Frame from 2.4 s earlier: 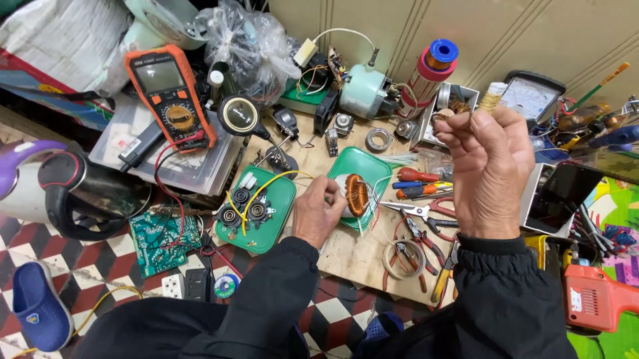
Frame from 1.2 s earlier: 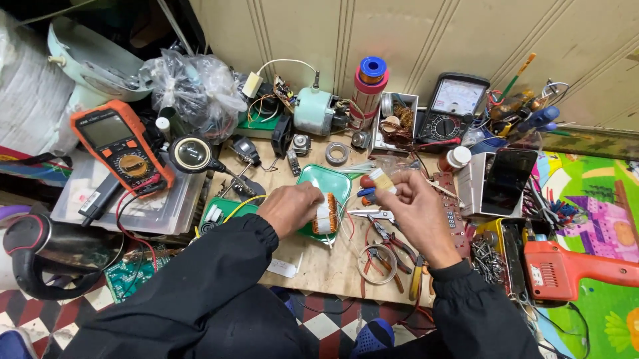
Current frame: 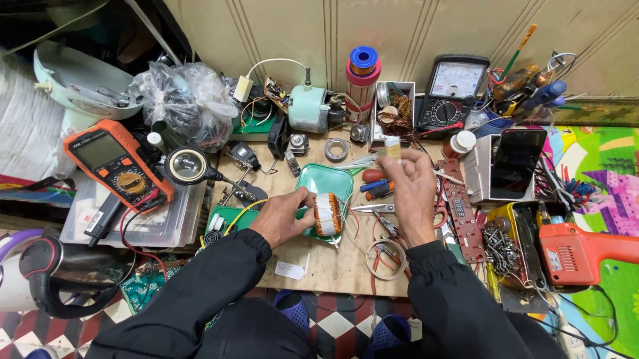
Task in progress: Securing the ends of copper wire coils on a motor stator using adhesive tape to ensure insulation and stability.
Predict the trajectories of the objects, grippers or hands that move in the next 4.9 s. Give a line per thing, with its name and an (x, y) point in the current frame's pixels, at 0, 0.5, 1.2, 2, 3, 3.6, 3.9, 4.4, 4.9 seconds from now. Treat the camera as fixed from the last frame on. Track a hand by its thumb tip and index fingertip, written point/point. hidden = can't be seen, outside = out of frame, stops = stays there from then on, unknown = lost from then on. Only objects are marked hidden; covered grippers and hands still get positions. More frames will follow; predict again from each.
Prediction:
small flat spool of yellowish thread: (392, 149) (400, 142) (378, 152) (416, 150) (365, 189) (361, 195) (360, 197) (367, 194) (388, 176)
left hand: (313, 209)/(308, 208) (319, 211)/(311, 208) (319, 208)/(312, 206) (318, 205)/(311, 208) (303, 229)/(305, 221) (312, 217)/(313, 204) (314, 212)/(314, 212) (308, 216)/(306, 214) (309, 218)/(309, 212)
right hand: (381, 156)/(394, 149) (391, 152)/(404, 145) (371, 161)/(385, 151) (407, 156)/(416, 155) (362, 196)/(368, 195) (357, 204)/(364, 203) (355, 206)/(364, 202) (362, 201)/(372, 198) (385, 185)/(391, 181)

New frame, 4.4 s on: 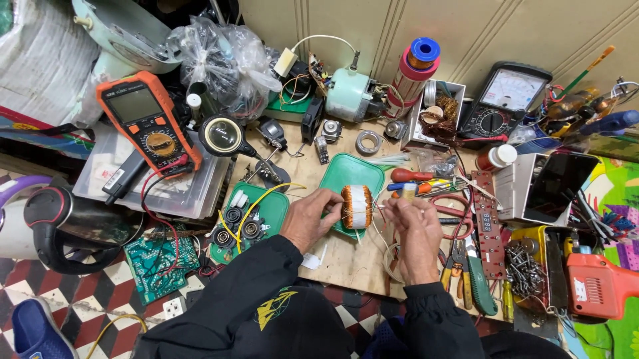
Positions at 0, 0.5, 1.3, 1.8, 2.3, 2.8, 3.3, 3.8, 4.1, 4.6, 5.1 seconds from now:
small flat spool of yellowish thread: (408, 192) (435, 179) (408, 190) (402, 179) (352, 180) (352, 179) (353, 177) (353, 179) (356, 179) (379, 173) (382, 173)
left hand: (342, 206)/(340, 203) (338, 207)/(339, 201) (341, 202)/(340, 198) (340, 205)/(339, 203) (337, 209)/(334, 204) (333, 209)/(335, 199) (339, 206)/(342, 203) (343, 205)/(344, 203) (340, 204)/(335, 208) (332, 199)/(333, 198) (348, 190)/(346, 188)
right hand: (403, 200)/(411, 197) (432, 187)/(435, 183) (402, 197)/(408, 198) (396, 186)/(406, 183) (346, 189)/(357, 175) (348, 187)/(358, 175) (349, 185)/(359, 174) (347, 187)/(359, 174) (350, 188)/(362, 176) (373, 183)/(384, 172) (378, 184)/(386, 174)

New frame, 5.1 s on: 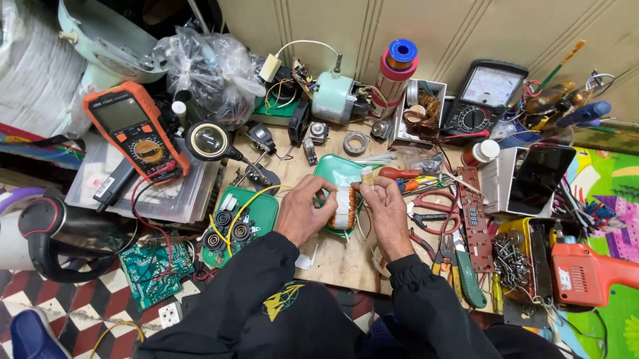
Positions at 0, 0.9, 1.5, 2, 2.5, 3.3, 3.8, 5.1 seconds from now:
copper-wound motor stator: (343, 207) (352, 217) stops
small flat spool of yellowish thread: (367, 177) (379, 174) (447, 171) (508, 166) (504, 164) (384, 201) (373, 212) (363, 204)
left hand: (334, 195)/(332, 192) (361, 205)/(352, 200) (360, 197)/(357, 193) (362, 195)/(358, 193) (364, 194)/(358, 193) (360, 196)/(356, 193) stops
right hand: (363, 187)/(371, 178) (377, 181)/(378, 179) (440, 178)/(448, 177) (503, 171)/(501, 177) (497, 170)/(504, 174) (380, 210)/(385, 197) (377, 219)/(377, 212) (368, 215)/(368, 215)

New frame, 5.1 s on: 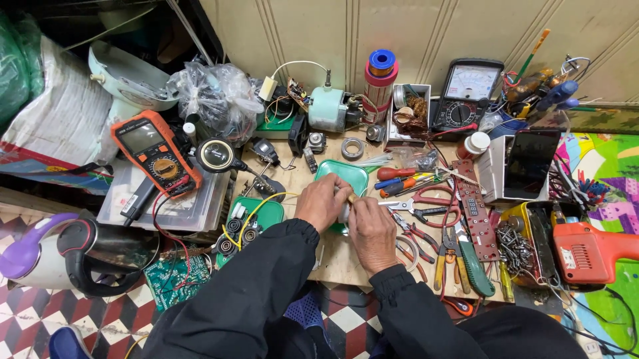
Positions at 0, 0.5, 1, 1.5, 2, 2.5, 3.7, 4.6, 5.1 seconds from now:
copper-wound motor stator: (345, 210) (346, 209) (344, 210) (340, 211) (338, 207) (337, 207) (332, 207) (339, 205) (340, 206)
small flat spool of yellowish thread: (350, 197) (351, 195) (342, 190) (336, 190) (335, 193) (327, 197) (328, 192) hidden hidden
left hand: (349, 190)/(343, 193) (346, 189)/(342, 194) (335, 196)/(330, 183) (341, 197)/(331, 193) (332, 194)/(331, 191) (328, 193)/(333, 183) (329, 183)/(329, 182) (323, 199)/(323, 210) (324, 198)/(323, 207)
right hand: (354, 207)/(353, 206) (353, 203)/(353, 201) (352, 199)/(354, 184) (350, 200)/(359, 180) (330, 210)/(349, 193) (330, 212)/(345, 192) (331, 212)/(343, 188) (330, 213)/(344, 191) (355, 192)/(360, 212)

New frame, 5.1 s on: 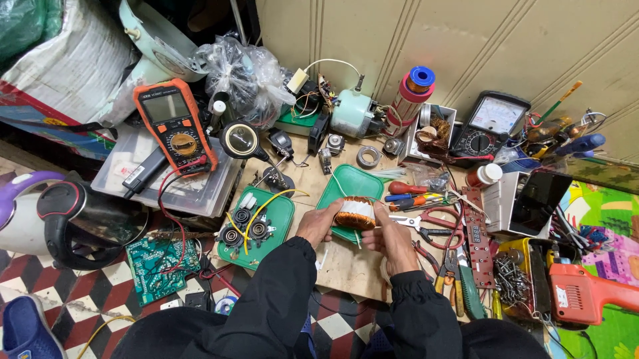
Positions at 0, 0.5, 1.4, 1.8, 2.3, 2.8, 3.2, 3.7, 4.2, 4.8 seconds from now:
copper-wound motor stator: (354, 214) (353, 201) (346, 213) stops
small flat spool of yellowish thread: hidden hidden (307, 226) (303, 226) (305, 229) (304, 237) (303, 244) (303, 244) (303, 244) hidden
left hand: (341, 204)/(334, 213) (337, 203)/(331, 196) (318, 225)/(313, 207) (311, 229)/(307, 212) (311, 231)/(310, 214) (324, 247)/(322, 221) (344, 247)/(334, 234) (347, 244)/(346, 240) (350, 248)/(344, 241) (352, 243)/(352, 243)
right hand: (379, 204)/(375, 224) (370, 203)/(366, 207) (375, 247)/(378, 236) (365, 249)/(368, 241) (354, 240)/(362, 242) (383, 238)/(388, 238) (347, 234)/(353, 231) (366, 223)/(368, 223) (358, 233)/(358, 239) (362, 223)/(360, 224)

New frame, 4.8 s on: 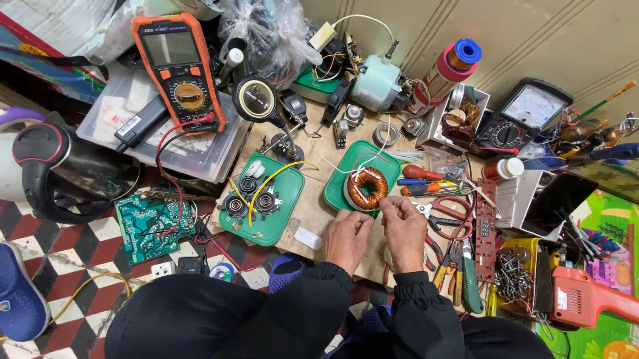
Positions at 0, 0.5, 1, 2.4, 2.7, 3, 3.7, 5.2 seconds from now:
left hand: (369, 222)/(368, 222) (369, 222)/(369, 223) (365, 229)/(371, 220) (377, 250)/(388, 242) (364, 252)/(369, 245) (357, 252)/(365, 244) (359, 254)/(367, 245) (374, 224)/(373, 198)

